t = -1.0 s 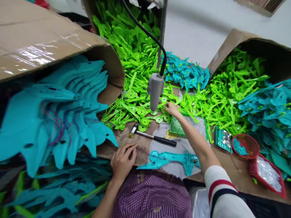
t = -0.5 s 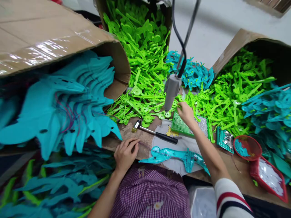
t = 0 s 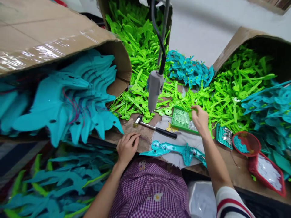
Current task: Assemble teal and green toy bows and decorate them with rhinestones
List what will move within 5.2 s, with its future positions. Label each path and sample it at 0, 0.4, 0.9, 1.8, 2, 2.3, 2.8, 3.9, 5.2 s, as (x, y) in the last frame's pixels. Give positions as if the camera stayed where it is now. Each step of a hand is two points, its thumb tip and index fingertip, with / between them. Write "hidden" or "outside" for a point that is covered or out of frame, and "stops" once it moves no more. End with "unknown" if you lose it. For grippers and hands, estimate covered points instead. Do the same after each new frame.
green bow limb half with ribbed inside: (193, 108) (164, 144) (146, 140) (145, 142) (145, 143) (147, 141) (150, 137) (149, 135) (143, 130)
left hand: (137, 139)/(140, 135) (141, 158)/(146, 152) (143, 165)/(149, 160) (144, 169)/(150, 163) (143, 169)/(150, 164) (144, 166)/(150, 161) (147, 155)/(153, 151) (147, 153)/(149, 153) (151, 148)/(152, 140)
right hand: (196, 113)/(193, 111) (172, 144)/(171, 144) (158, 144)/(160, 145) (146, 139)/(148, 138) (147, 134)/(147, 135) (148, 133)/(150, 133) (159, 143)/(155, 139) (163, 141)/(160, 138) (146, 126)/(147, 128)

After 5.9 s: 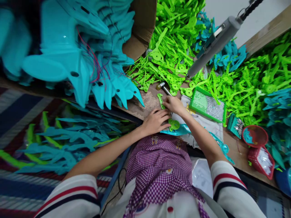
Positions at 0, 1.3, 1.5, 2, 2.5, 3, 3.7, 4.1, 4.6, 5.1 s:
green bow limb half with ribbed inside: (163, 107) (166, 112) (166, 114) (167, 114) (166, 113) (166, 114) (167, 115) (168, 115) (166, 107) (169, 117)
left hand: (170, 125)/(171, 118) (163, 102)/(165, 100) (163, 103)/(165, 101) (163, 103)/(165, 101) (164, 103)/(165, 101) (163, 103)/(165, 101) (164, 103)/(165, 101) (164, 103)/(166, 102) (173, 119)/(173, 119) (172, 121)/(173, 120)
right hand: (164, 103)/(164, 104) (168, 111)/(167, 105) (171, 110)/(172, 110) (170, 113)/(170, 113) (169, 116)/(170, 117) (167, 116)/(170, 116) (170, 116)/(171, 116) (173, 124)/(171, 124) (175, 122)/(173, 121) (180, 126)/(177, 124)

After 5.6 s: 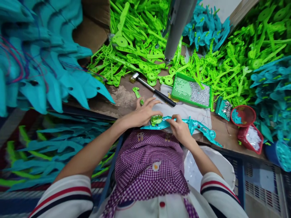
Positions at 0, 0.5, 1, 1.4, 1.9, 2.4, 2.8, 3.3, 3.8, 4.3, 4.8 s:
green bow limb half with ribbed inside: (142, 103) (144, 103) (146, 104) (147, 104) stops
left hand: (151, 115)/(161, 116) (153, 116)/(161, 118) (150, 116)/(165, 117) (149, 117)/(166, 119) (150, 117)/(166, 118) (150, 116)/(166, 120) (150, 116)/(166, 121) (151, 116)/(166, 121) (150, 116)/(166, 120) (152, 113)/(159, 104) (152, 112)/(147, 97)
right hand: (171, 124)/(166, 120) (171, 122)/(166, 119) (172, 123)/(168, 119) (172, 122)/(168, 118) (172, 122)/(170, 115) (171, 121)/(169, 115) (172, 119)/(170, 114) (181, 121)/(180, 122) (181, 122)/(179, 121) (172, 124)/(169, 121) (169, 102)/(164, 98)

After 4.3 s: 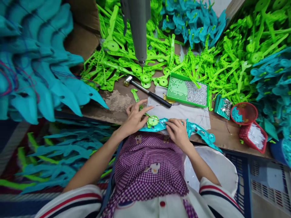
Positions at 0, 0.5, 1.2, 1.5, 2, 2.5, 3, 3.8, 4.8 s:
green bow limb half with ribbed inside: (141, 108) (139, 107) (134, 100) (135, 97) (137, 97) (137, 98) (136, 100) (135, 95) (135, 95)
left hand: (147, 116)/(153, 107) (146, 115)/(140, 100) (137, 108)/(142, 106) (139, 108)/(141, 105) (139, 104)/(138, 101) (141, 102)/(138, 102) (139, 102)/(139, 101) (139, 102)/(138, 100) (133, 102)/(131, 94)
right hand: (167, 127)/(165, 123) (159, 106)/(155, 101) (147, 117)/(142, 110) (147, 117)/(142, 110) (147, 116)/(142, 111) (147, 116)/(143, 112) (150, 115)/(145, 113) (151, 103)/(148, 101) (177, 61)/(178, 65)

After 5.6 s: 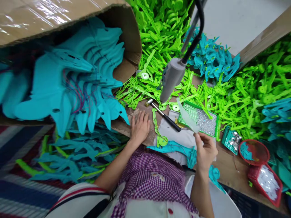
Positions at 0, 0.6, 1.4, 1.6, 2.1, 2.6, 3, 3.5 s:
translucent plastic blade: (187, 118) (152, 121) (153, 128) (153, 128) (153, 130) (153, 133) stops
left hand: (150, 122)/(150, 114) (155, 133)/(154, 126) (156, 134)/(151, 127) (156, 135)/(151, 127) (155, 136)/(151, 121) (154, 119)/(154, 112) (154, 120)/(154, 112) (154, 121)/(155, 114)
right hand: (198, 140)/(199, 138) (160, 148)/(158, 145) (167, 140)/(165, 135) (167, 140)/(164, 136) (165, 142)/(162, 138) (164, 142)/(161, 139) (164, 142)/(161, 138) (157, 149)/(154, 140)

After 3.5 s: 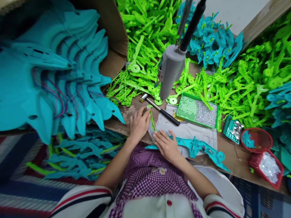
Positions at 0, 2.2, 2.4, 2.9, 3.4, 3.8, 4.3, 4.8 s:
smooth green bow limb cover: hidden (138, 94) (146, 94) (140, 105) (154, 124) (156, 130) (153, 129) (154, 129)
left hand: (150, 116)/(151, 109) (154, 94)/(153, 89) (152, 97)/(151, 89) (132, 112)/(129, 106) (156, 146)/(158, 148) (141, 120)/(145, 115) (147, 115)/(150, 110) (149, 115)/(152, 110)
right hand: (156, 144)/(152, 136) (165, 143)/(161, 141) (159, 146)/(153, 144) (167, 142)/(162, 138) (162, 141)/(159, 139) (164, 138)/(161, 136) (161, 135)/(158, 134) (161, 133)/(158, 133)

